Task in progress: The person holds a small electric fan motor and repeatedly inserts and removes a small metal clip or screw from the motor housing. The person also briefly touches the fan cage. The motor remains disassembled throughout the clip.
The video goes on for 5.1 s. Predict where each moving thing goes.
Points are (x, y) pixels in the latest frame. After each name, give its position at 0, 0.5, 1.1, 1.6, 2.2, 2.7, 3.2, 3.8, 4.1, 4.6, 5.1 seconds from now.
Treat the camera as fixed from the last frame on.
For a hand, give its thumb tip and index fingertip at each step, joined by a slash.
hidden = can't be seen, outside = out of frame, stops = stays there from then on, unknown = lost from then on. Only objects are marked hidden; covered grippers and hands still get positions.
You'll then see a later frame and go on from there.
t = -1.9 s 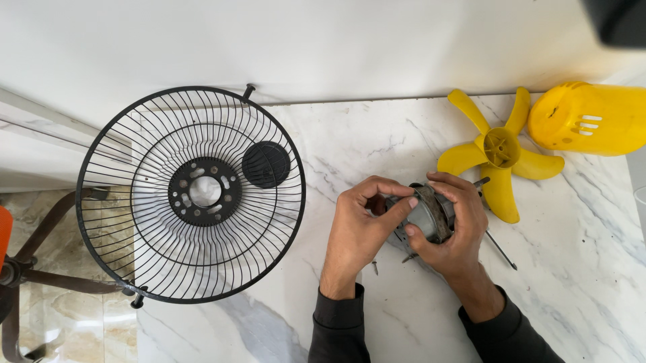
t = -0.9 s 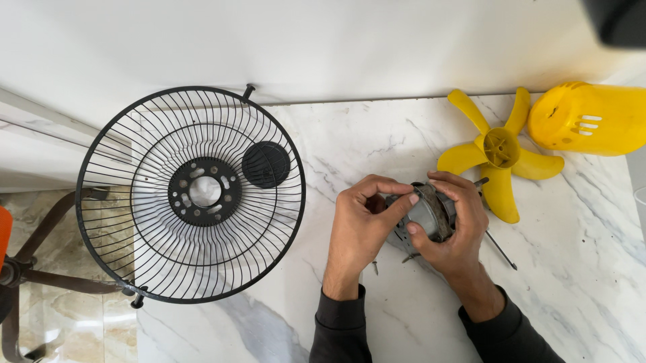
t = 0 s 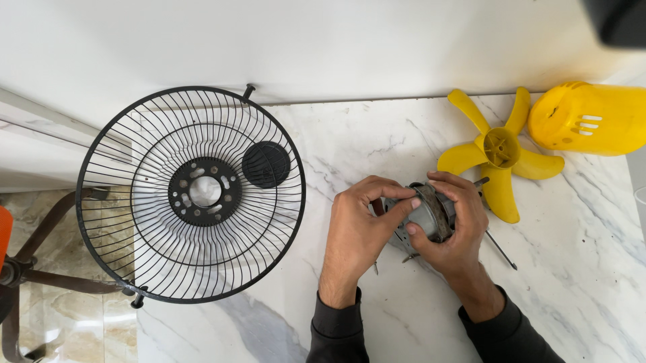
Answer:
left hand: (415, 206)/(412, 196) (419, 199)/(415, 186) (409, 195)/(406, 180) (408, 197)/(404, 182) (410, 195)/(408, 184) (413, 197)/(412, 187) (413, 196)/(412, 186) (414, 200)/(410, 187) (413, 195)/(410, 183) (412, 196)/(411, 190) (414, 198)/(414, 191)

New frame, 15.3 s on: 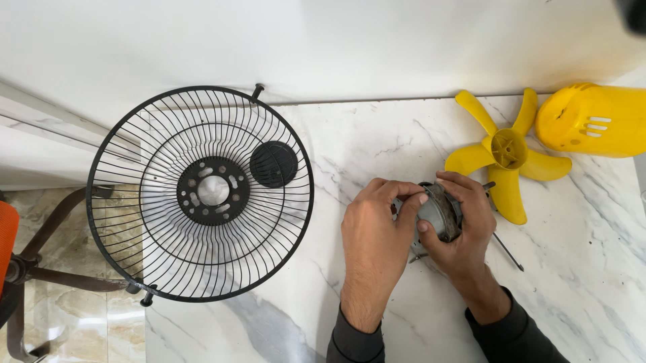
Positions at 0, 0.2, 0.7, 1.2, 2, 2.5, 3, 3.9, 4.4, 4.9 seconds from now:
left hand: (422, 197)/(416, 195) (422, 198)/(418, 194) (418, 200)/(418, 192) (411, 199)/(421, 188) (417, 201)/(419, 182) (416, 201)/(421, 187) (415, 202)/(418, 186) (415, 204)/(416, 198) (417, 198)/(415, 193) (414, 196)/(414, 190)

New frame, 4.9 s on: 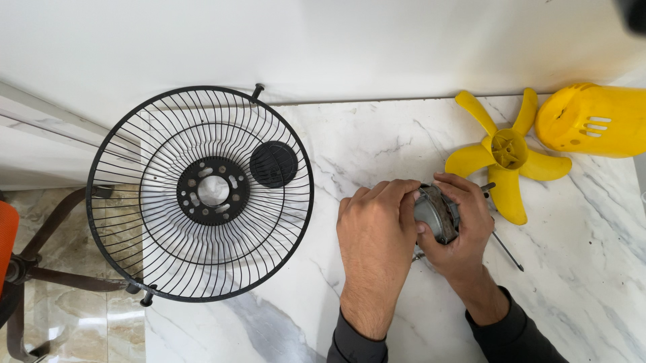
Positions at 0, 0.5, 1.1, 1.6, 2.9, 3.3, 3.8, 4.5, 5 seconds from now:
left hand: (413, 197)/(413, 190) (416, 199)/(416, 191) (419, 199)/(420, 191) (418, 193)/(417, 189) (418, 199)/(415, 196) (417, 198)/(411, 197) (419, 198)/(413, 198) (424, 203)/(416, 199) (420, 195)/(413, 198)

